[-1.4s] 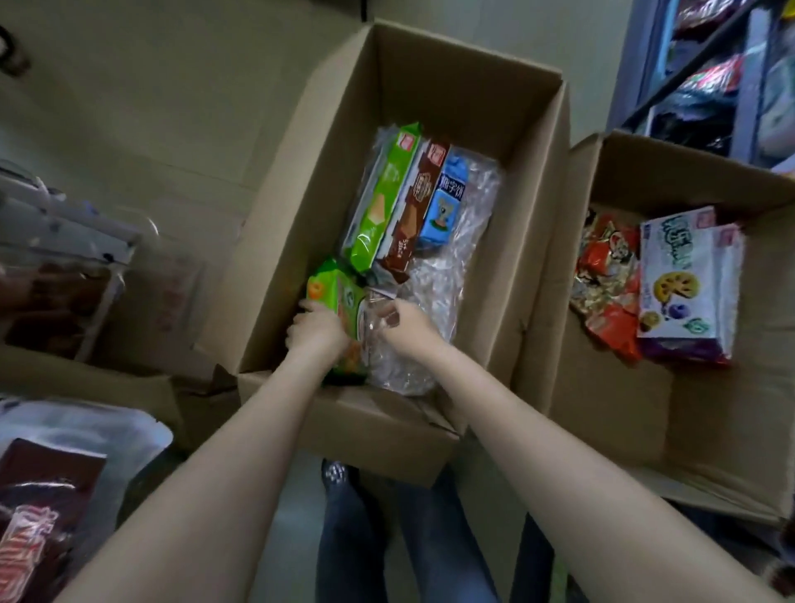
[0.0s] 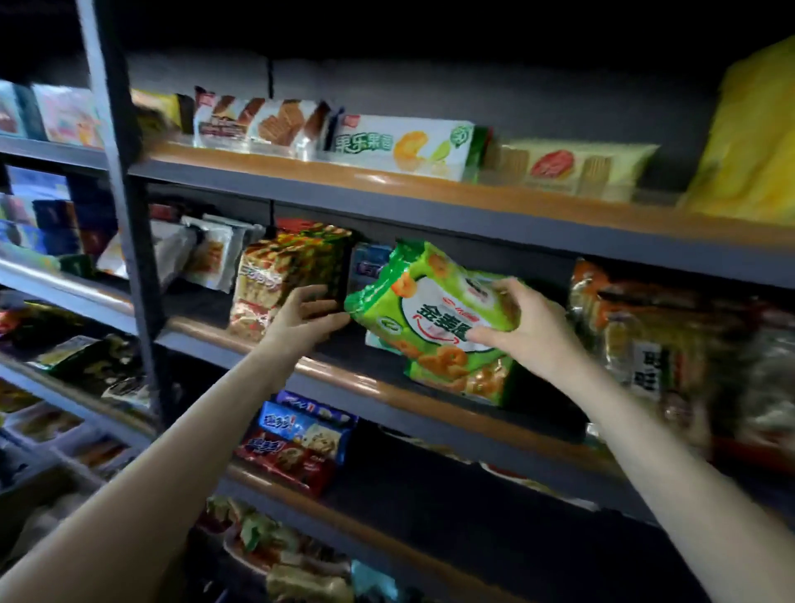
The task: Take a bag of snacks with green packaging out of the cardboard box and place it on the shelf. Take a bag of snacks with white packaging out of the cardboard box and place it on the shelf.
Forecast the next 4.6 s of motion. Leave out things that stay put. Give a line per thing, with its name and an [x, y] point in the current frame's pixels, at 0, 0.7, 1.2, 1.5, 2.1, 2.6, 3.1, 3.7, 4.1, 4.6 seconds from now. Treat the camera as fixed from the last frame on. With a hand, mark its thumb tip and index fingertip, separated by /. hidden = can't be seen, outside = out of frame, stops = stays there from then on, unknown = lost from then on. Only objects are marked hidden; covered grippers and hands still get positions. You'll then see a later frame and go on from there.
green ring-biscuit bag: [429, 311] [468, 360] stops
white and purple blueberry biscuit pack: [71, 535] [71, 535] [71, 535] [71, 535] [71, 535] [53, 539] [22, 530] [174, 339] [281, 88] [486, 94]
left hand: [345, 319]/[330, 291] [418, 365]/[400, 340] [179, 464]/[170, 446] outside outside outside outside [111, 356]/[130, 321] [163, 97]/[141, 25] [288, 133]/[288, 69]
right hand: [459, 333]/[478, 291] [490, 344]/[498, 317] [254, 413]/[248, 389] [86, 549]/[85, 526] [66, 535]/[87, 510] [68, 537]/[72, 532] [57, 522]/[55, 508] [223, 363]/[184, 329] [379, 126]/[366, 65] [545, 80]/[537, 40]

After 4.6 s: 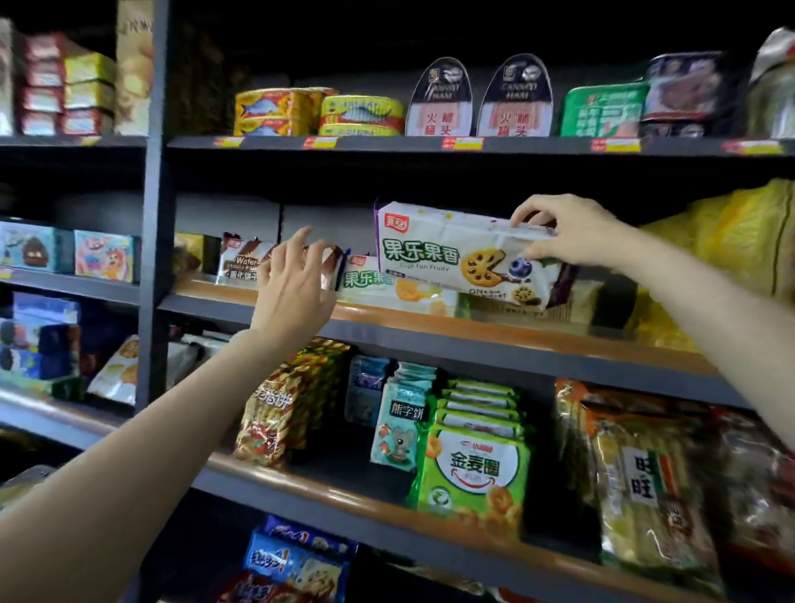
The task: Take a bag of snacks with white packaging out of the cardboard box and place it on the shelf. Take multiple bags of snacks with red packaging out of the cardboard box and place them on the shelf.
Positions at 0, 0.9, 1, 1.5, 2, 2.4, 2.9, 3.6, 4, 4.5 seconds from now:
white and purple blueberry biscuit pack: [472, 257] [394, 277] [396, 276] hidden hidden hidden hidden [376, 275] stops
red cartoon snack bag: outside outside outside outside outside outside outside [59, 419] [188, 387] [257, 371]
left hand: [321, 286]/[324, 242] [300, 296]/[303, 281] [258, 321]/[258, 304] outside outside outside outside [49, 470]/[58, 455] [187, 401]/[191, 387] [238, 371]/[240, 367]
right hand: [517, 256]/[508, 231] [409, 258]/[400, 239] [372, 258]/[362, 241] outside outside outside outside [83, 408]/[85, 411] [205, 365]/[212, 358] [261, 369]/[261, 360]

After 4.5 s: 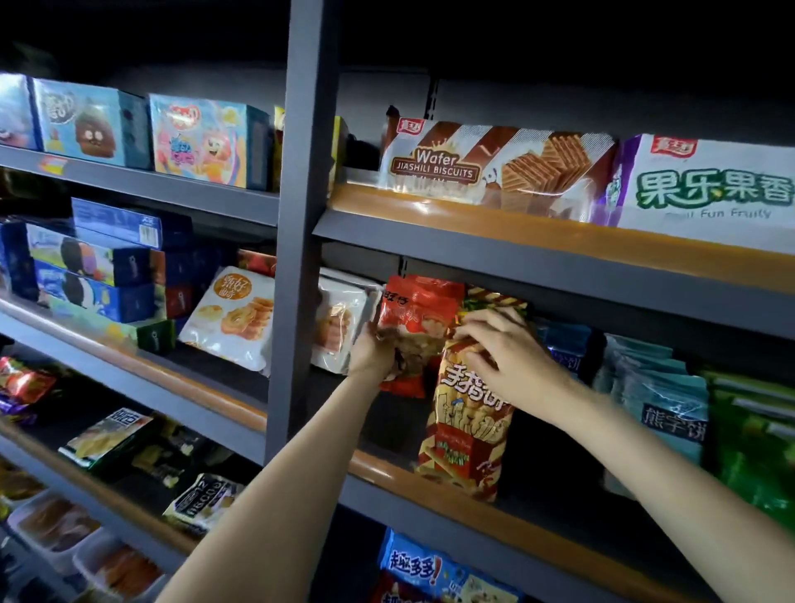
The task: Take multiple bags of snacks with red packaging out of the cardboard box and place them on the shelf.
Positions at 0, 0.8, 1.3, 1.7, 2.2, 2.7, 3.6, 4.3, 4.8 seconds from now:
red cartoon snack bag: [414, 336] [429, 323] [425, 326] [425, 326] hidden hidden hidden hidden hidden
red cartoon snack bag: outside outside outside outside outside outside [256, 414] [377, 364] [415, 338]
left hand: [385, 333]/[380, 326] [410, 358]/[442, 329] [397, 374]/[405, 332] outside/[76, 602] outside outside [225, 438]/[205, 399] [389, 345]/[368, 341] [417, 337]/[386, 305]
right hand: [461, 346]/[450, 329] [441, 367]/[442, 323] [452, 365]/[456, 328] [151, 561]/[143, 537] outside outside [273, 373]/[264, 322] [397, 321]/[386, 291] [430, 343]/[431, 316]

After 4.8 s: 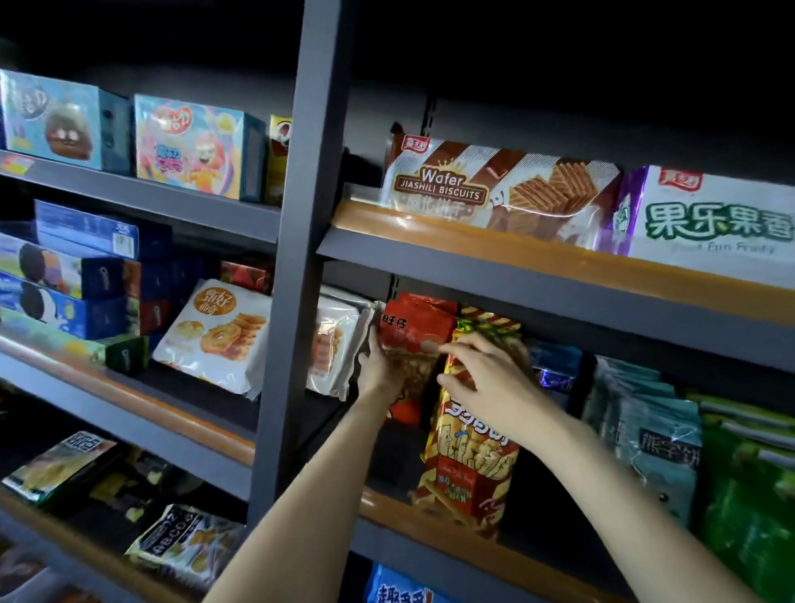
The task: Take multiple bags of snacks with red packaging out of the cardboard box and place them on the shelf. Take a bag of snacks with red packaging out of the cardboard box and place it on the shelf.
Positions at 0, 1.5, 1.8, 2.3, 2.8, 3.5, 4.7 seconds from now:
red cartoon snack bag: [410, 358] hidden hidden hidden [297, 391] hidden hidden
red cartoon snack bag: outside outside outside outside [4, 506] [394, 379] [392, 375]
left hand: [413, 357]/[380, 322] outside outside outside [92, 546]/[89, 482] [384, 390]/[368, 378] outside/[154, 579]
right hand: [433, 367]/[432, 337] outside outside outside [117, 454]/[158, 371] [447, 433]/[454, 348] [175, 592]/[203, 508]

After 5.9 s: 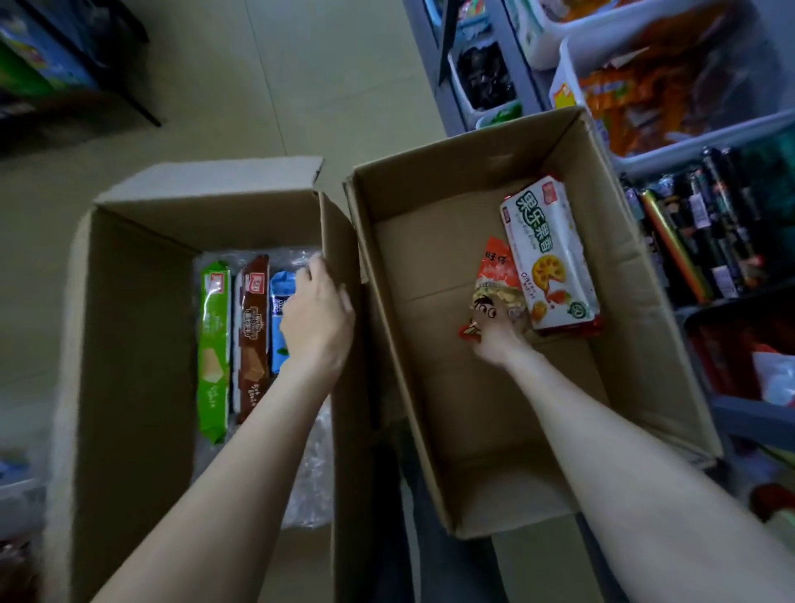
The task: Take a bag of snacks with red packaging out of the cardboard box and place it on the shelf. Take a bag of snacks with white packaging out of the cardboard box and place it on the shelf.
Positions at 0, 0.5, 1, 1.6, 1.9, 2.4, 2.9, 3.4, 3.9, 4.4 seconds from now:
red cartoon snack bag: [494, 292] [451, 320] [461, 312] hidden hidden hidden hidden hidden hidden hidden
white and red strawberry biscuit pack: [549, 256] [549, 256] [549, 256] [549, 256] [549, 256] [549, 256] [549, 256] [549, 256] [549, 256] [519, 288]
left hand: [338, 277]/[317, 248] [363, 253]/[320, 206] [397, 281]/[383, 231] unknown
right hand: [473, 342]/[469, 312] [450, 336]/[449, 312] [478, 318]/[471, 294] unknown

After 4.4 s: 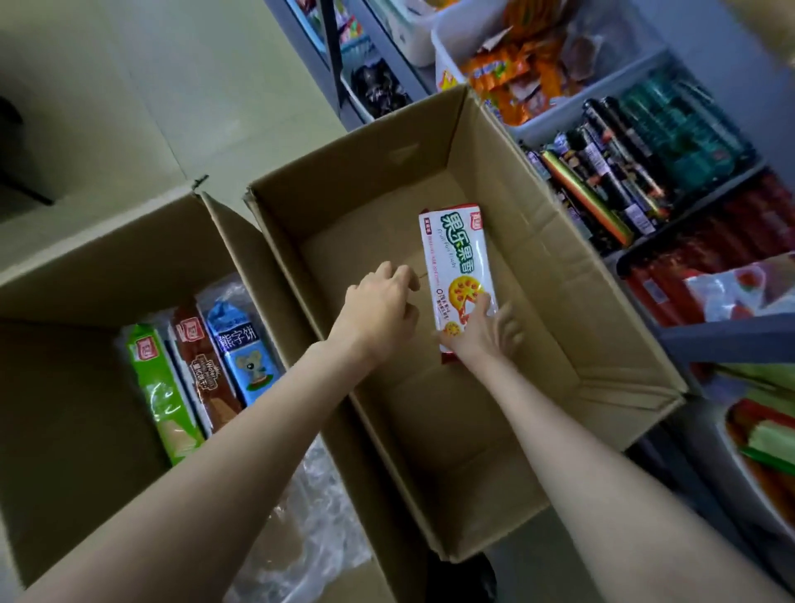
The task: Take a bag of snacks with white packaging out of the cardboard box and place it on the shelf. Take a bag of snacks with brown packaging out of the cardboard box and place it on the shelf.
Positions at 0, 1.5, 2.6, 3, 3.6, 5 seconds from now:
brown and white wafer pack: [206, 370] [206, 370] [206, 370] [206, 370] [206, 370] [241, 423]

